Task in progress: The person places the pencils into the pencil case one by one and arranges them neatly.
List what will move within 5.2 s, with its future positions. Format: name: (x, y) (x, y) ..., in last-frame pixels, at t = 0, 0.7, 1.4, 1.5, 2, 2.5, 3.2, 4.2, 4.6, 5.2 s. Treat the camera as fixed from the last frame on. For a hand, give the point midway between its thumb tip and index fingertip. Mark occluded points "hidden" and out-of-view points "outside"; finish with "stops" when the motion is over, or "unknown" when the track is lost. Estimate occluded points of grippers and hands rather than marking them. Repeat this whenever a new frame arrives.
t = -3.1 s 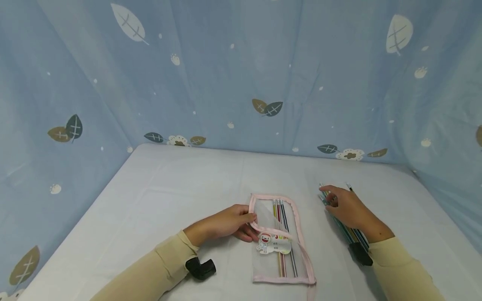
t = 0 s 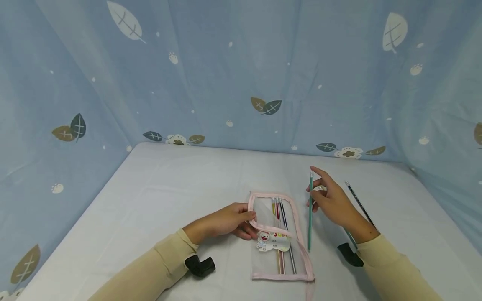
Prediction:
teal pencil: (310, 211) (300, 217) (294, 226) (294, 227) (292, 232) (288, 234) stops
right hand: (311, 178) (298, 186) (289, 194) (288, 194) (283, 202) (280, 206) (278, 207) (294, 206) (312, 198) (334, 189)

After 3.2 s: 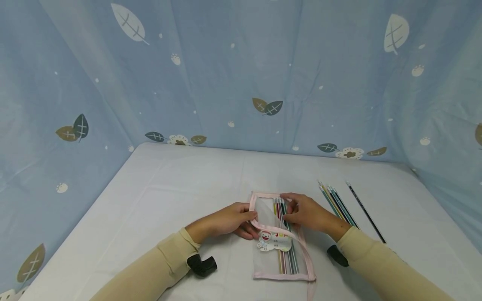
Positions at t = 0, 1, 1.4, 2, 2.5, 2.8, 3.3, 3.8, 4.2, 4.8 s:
right hand: (280, 207) (296, 206) (314, 198) (335, 189) (348, 187) (356, 190) (360, 196) stops

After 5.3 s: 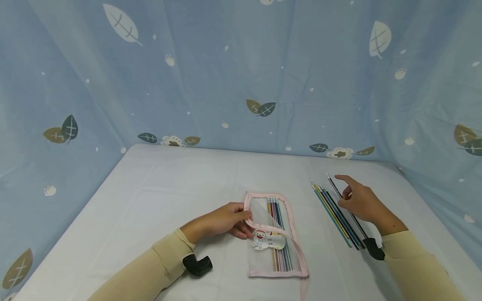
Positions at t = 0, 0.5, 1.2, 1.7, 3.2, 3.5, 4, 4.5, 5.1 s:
black pencil with white markings: (347, 207) (333, 206) (312, 205) (303, 206) (289, 229) (287, 232) (283, 233) stops
right hand: (338, 190) (323, 187) (307, 191) (301, 195) (284, 204) (280, 208) (276, 208) (275, 207) (286, 204)

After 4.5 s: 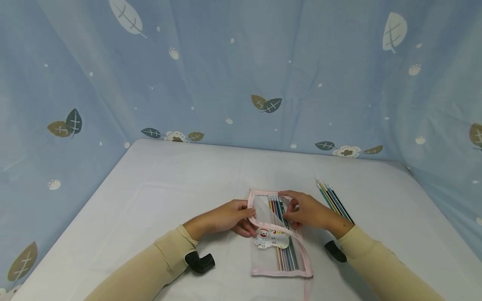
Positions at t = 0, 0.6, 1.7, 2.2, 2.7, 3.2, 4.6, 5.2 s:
right hand: (279, 206) (291, 203) (327, 188) (335, 193) (340, 197) (342, 199) (342, 193) (341, 188)

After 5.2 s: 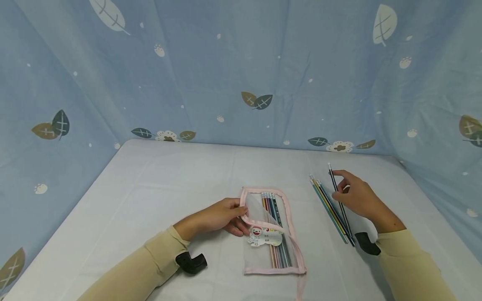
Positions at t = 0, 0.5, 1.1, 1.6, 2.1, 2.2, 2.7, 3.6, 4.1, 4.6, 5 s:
black pencil: (341, 205) (334, 201) (318, 199) (311, 201) (303, 205) (302, 206) (291, 216) (284, 227) (283, 230) stops
right hand: (333, 183) (328, 186) (316, 182) (313, 176) (304, 180) (301, 181) (287, 190) (277, 202) (275, 205) stops

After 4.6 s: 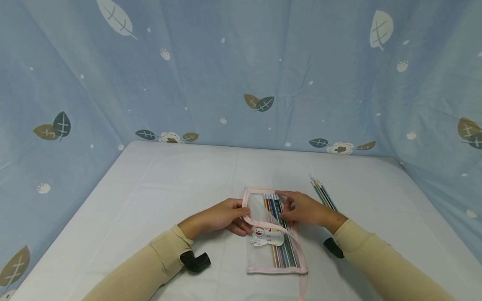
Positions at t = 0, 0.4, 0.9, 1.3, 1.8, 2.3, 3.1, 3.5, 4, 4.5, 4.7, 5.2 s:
right hand: (276, 205) (275, 205) (284, 199) (303, 189) (315, 185) (324, 185) (331, 194) (332, 196) (332, 197) (335, 196) (335, 193) (334, 185)

